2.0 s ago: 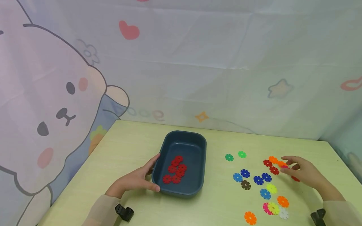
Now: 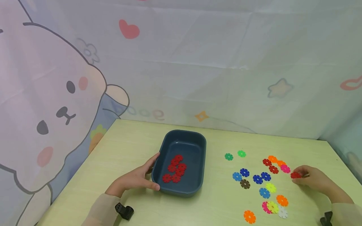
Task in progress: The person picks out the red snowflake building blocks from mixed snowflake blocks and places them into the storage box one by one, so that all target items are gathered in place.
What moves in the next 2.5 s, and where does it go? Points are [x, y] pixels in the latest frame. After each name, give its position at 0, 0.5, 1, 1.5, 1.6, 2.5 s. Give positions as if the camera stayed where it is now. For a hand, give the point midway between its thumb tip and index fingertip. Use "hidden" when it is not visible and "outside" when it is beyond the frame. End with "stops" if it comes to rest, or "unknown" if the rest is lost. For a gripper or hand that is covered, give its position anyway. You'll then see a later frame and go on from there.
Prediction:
red snowflake block: [295, 175] [295, 176] [295, 176] [291, 169] [288, 167] hidden
right hand: [283, 172] [283, 172] [283, 173] [279, 166] [276, 164] unknown

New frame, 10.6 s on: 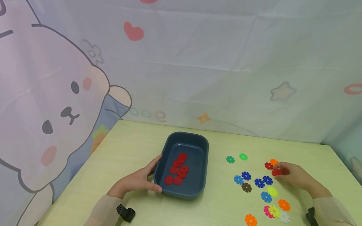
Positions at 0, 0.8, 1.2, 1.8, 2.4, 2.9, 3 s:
red snowflake block: [277, 172] [277, 174] [277, 166] [255, 156] [227, 152] [201, 152] hidden
right hand: [266, 170] [267, 170] [264, 164] [245, 155] [220, 152] [197, 152] unknown

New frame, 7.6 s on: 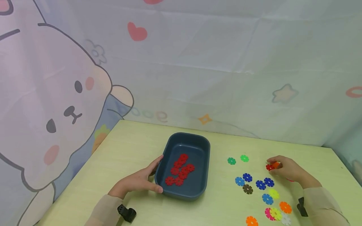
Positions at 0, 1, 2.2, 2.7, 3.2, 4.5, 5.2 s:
red snowflake block: [270, 167] [271, 167] [275, 167] [275, 171] [276, 172] [246, 156] [211, 151]
right hand: [262, 163] [261, 166] [262, 167] [264, 169] [265, 170] [238, 155] [205, 151]

